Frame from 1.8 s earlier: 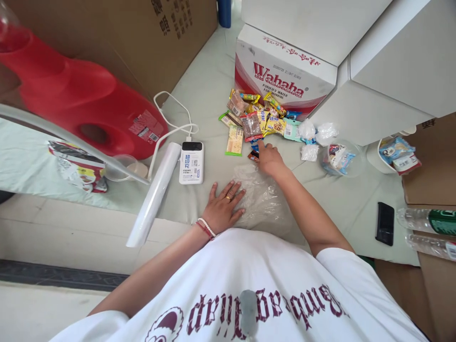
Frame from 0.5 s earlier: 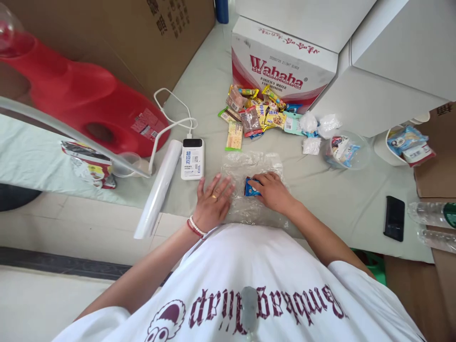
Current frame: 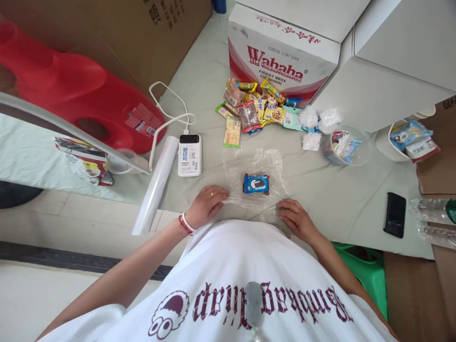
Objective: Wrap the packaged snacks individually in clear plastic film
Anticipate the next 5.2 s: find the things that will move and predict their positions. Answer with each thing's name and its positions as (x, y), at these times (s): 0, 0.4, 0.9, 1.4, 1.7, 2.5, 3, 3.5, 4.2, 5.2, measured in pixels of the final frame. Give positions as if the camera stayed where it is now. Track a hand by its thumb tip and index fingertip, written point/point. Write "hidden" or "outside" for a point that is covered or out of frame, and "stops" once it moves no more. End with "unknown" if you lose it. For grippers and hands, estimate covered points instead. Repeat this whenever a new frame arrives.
blue snack packet: (256, 183) (256, 183) (259, 178) (252, 182) (248, 174) (257, 177) (264, 175) (382, 147) (360, 148) (360, 148)
clear plastic film sheet: (254, 183) (262, 176) (265, 181) (257, 184) (255, 178) (260, 184) (263, 176) (382, 148) (360, 148) (360, 148)
clear plastic film sheet: (311, 142) (311, 142) (311, 142) (311, 142) (311, 142) (311, 142) (311, 142) (311, 142) (311, 142) (278, 177)
left hand: (222, 201)/(229, 203) (230, 169)/(231, 171) (241, 174)/(236, 152) (235, 170)/(237, 172) (243, 174)/(244, 172) (258, 181)/(251, 171) (264, 200)/(275, 190) (219, 192)/(226, 186) (221, 193)/(226, 187) (283, 175)/(276, 178)
right hand: (284, 217)/(279, 217) (289, 178)/(289, 183) (259, 159)/(254, 160) (251, 171)/(249, 172) (252, 190)/(242, 185) (269, 193)/(270, 190) (275, 184)/(273, 177) (397, 150)/(391, 140) (335, 145)/(336, 139) (281, 180)/(280, 178)

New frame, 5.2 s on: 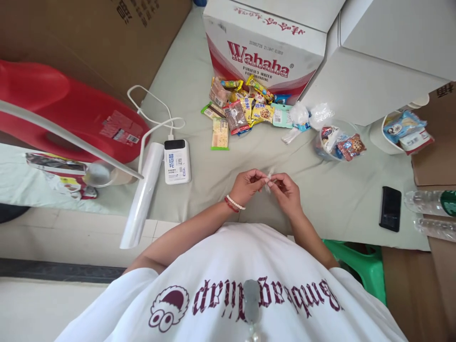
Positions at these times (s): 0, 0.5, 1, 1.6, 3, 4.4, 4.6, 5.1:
clear plastic film sheet: (269, 180) (265, 178) (265, 176) (257, 173) (273, 177) (262, 187) (260, 184) (259, 182)
left hand: (271, 178)/(266, 181) (267, 181)/(262, 182) (254, 179)/(249, 183) (252, 187)/(249, 189) (260, 187)/(263, 191) (250, 186)/(247, 190) (250, 189)/(248, 194) (240, 192)/(239, 197)
right hand: (271, 183)/(271, 180) (268, 177)/(269, 178) (280, 181)/(282, 178) (253, 187)/(254, 186) (266, 186)/(265, 189) (268, 190)/(270, 187) (263, 184)/(265, 181) (263, 176)/(262, 179)

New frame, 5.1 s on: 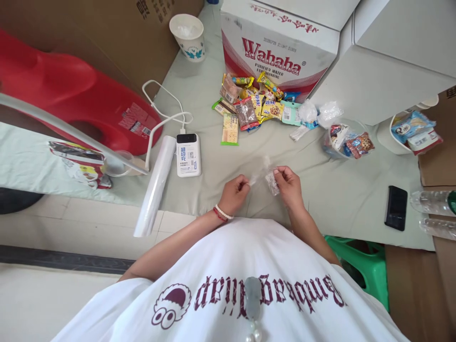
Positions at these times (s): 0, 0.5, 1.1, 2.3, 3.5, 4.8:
clear plastic film sheet: (267, 177) (271, 180) (264, 178) (253, 186) (258, 194) (260, 189)
left hand: (248, 186)/(248, 190) (255, 175)/(250, 181) (244, 177)/(240, 176) (258, 177)/(253, 182) (263, 176)/(261, 178) (259, 159)/(256, 163)
right hand: (272, 171)/(271, 174) (290, 183)/(290, 185) (289, 172)/(285, 171) (261, 189)/(264, 190) (264, 194)/(259, 197) (260, 159)/(263, 162)

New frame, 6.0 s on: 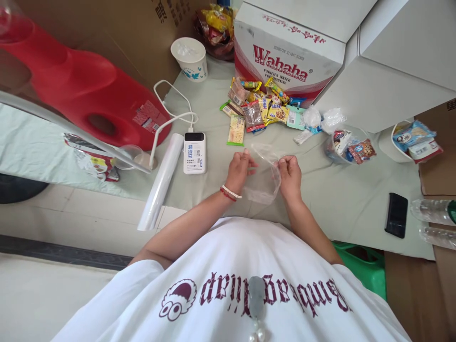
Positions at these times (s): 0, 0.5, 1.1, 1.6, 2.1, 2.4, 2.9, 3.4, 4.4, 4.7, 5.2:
clear plastic film sheet: (263, 174) (266, 172) (266, 161) (264, 165) (261, 166) (260, 166) (269, 169) (265, 180) (268, 184) (265, 182) (267, 180)
left hand: (250, 150)/(250, 161) (259, 159)/(252, 169) (252, 153)/(243, 161) (253, 164)/(250, 173) (250, 163)/(245, 172) (245, 166)/(239, 174) (262, 177)/(253, 185) (228, 191)/(224, 186) (253, 179)/(249, 187) (248, 178)/(245, 186) (251, 179)/(247, 188)
right hand: (281, 158)/(281, 163) (288, 156)/(285, 163) (282, 166)/(284, 172) (278, 163)/(282, 171) (271, 174)/(275, 179) (273, 178)/(278, 183) (279, 178)/(281, 182) (295, 187)/(299, 190) (292, 171)/(291, 176) (301, 163)/(287, 173) (295, 168)/(284, 165)

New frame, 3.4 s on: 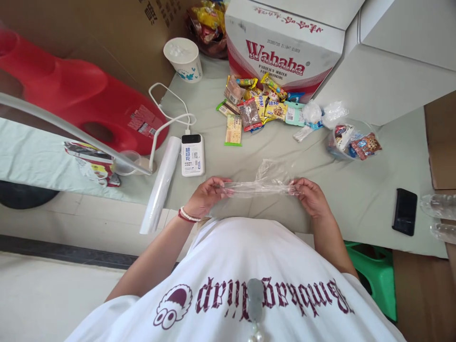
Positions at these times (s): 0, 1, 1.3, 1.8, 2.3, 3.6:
left hand: (225, 193)/(222, 188) (251, 180)/(247, 188) (246, 179)/(243, 187) (250, 180)/(245, 189) (244, 171)/(240, 181) (258, 170)/(249, 176)
right hand: (295, 186)/(299, 189) (291, 170)/(290, 175) (300, 162)/(286, 172) (294, 168)/(283, 164) (285, 195)/(287, 200) (301, 165)/(300, 170)

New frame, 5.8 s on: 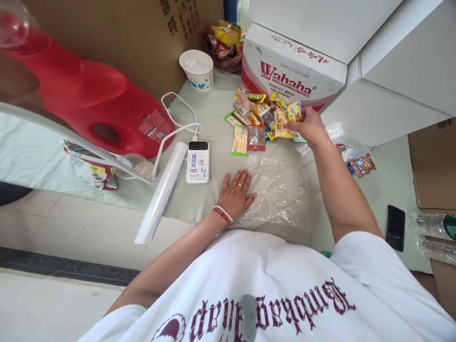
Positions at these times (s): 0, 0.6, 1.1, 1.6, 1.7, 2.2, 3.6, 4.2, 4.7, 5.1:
clear plastic film sheet: (274, 192) (274, 192) (274, 192) (273, 193) (272, 194) (273, 184) (277, 183) (279, 184) (309, 179) hidden
yellow cookie packet: (293, 114) (274, 184) (279, 185) (272, 188) (272, 188) (272, 188) (277, 182) (280, 183) (311, 179) hidden
left hand: (254, 194)/(251, 175) (254, 194)/(248, 174) (245, 195)/(247, 178) (244, 229)/(251, 211) (241, 224)/(248, 209) (242, 181)/(241, 184) (270, 180)/(275, 180) (278, 184)/(271, 178) (287, 213)/(298, 188) (243, 200)/(245, 191)
right hand: (283, 128)/(289, 118) (274, 194)/(280, 182) (279, 195)/(276, 178) (291, 225)/(289, 205) (296, 225)/(291, 216) (296, 184)/(295, 188) (278, 191)/(270, 189) (287, 186)/(283, 187) (328, 177)/(320, 169) unknown

